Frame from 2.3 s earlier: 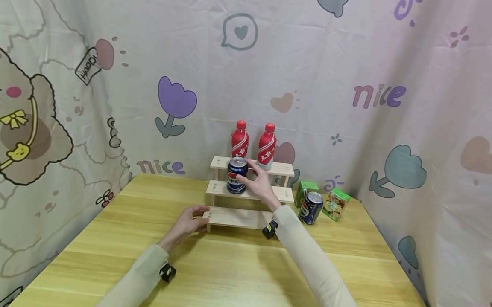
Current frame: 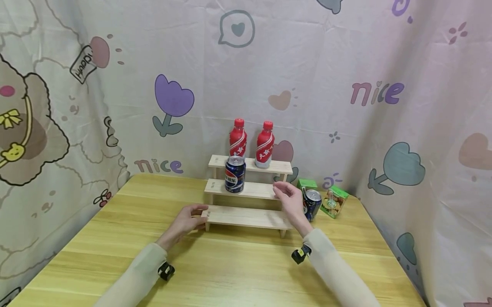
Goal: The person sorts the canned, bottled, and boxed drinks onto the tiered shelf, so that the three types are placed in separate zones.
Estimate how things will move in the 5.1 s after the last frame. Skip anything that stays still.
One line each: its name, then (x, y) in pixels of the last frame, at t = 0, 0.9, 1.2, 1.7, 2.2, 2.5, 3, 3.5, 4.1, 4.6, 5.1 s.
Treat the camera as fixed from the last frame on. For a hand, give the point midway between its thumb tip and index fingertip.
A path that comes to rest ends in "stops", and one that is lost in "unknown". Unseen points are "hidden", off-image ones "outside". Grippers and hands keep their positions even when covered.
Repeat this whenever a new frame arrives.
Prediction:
blue Pepsi can: (311, 205) (311, 205) (311, 205) (311, 205) (311, 205) (309, 208) (309, 206) (309, 207) (309, 203) (310, 199) (301, 194)
right hand: (270, 187) (295, 186) (301, 185) (309, 189) (310, 194) (309, 196) (309, 199) (307, 202) (309, 195) (311, 188) (300, 184)

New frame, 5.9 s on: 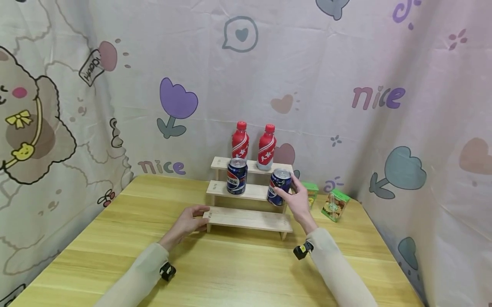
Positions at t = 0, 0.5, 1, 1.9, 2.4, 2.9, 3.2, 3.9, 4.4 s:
blue Pepsi can: (279, 187) (271, 182) (265, 179) stops
right hand: (278, 180) (270, 175) (264, 174) (263, 173) (263, 173) (266, 175) (271, 182) (292, 188) (310, 192)

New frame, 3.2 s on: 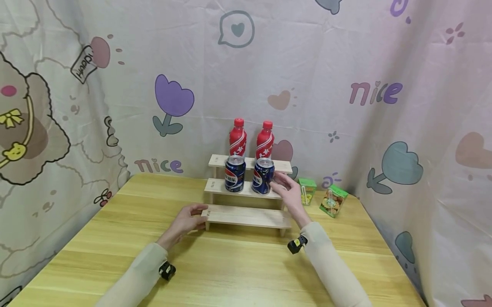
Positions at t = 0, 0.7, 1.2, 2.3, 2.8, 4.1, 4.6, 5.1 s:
green juice box with orange picture: (334, 201) (334, 201) (334, 201) (333, 203) (333, 203) (328, 204) (318, 202) (313, 202)
right hand: (269, 179) (290, 185) (308, 189) (340, 194) (341, 196) (333, 197) (325, 195) (320, 192)

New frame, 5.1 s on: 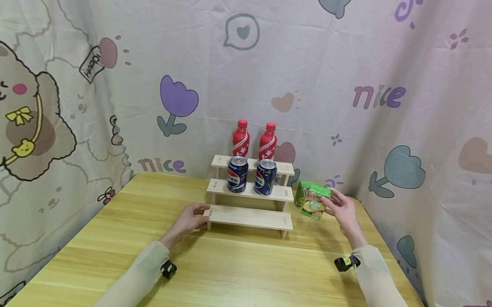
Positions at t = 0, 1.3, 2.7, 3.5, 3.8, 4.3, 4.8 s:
green juice box with orange picture: (315, 203) (287, 209) (255, 207) (243, 204) (238, 204) (236, 202) (235, 202)
right hand: (322, 194) (294, 201) (258, 198) (245, 196) (241, 195) (236, 193) (236, 194)

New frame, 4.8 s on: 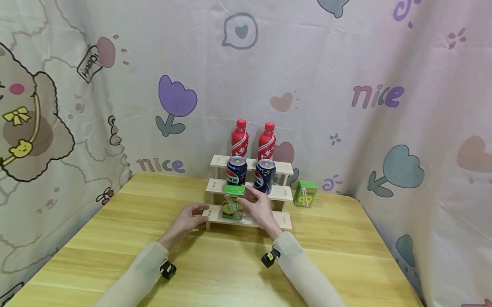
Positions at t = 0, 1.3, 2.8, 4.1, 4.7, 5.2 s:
right hand: (235, 193) (235, 194) (281, 195) (312, 186) (308, 184) (305, 191)

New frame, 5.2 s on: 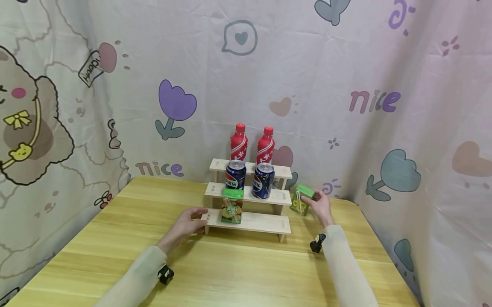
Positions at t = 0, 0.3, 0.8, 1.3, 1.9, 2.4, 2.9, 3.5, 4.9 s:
green juice box with yellow picture: (301, 200) (302, 201) (302, 202) (302, 204) (300, 208) (288, 208) (276, 210) (265, 209) (260, 207)
right hand: (303, 195) (303, 197) (305, 198) (302, 199) (303, 203) (290, 202) (276, 203) (265, 202) (259, 201)

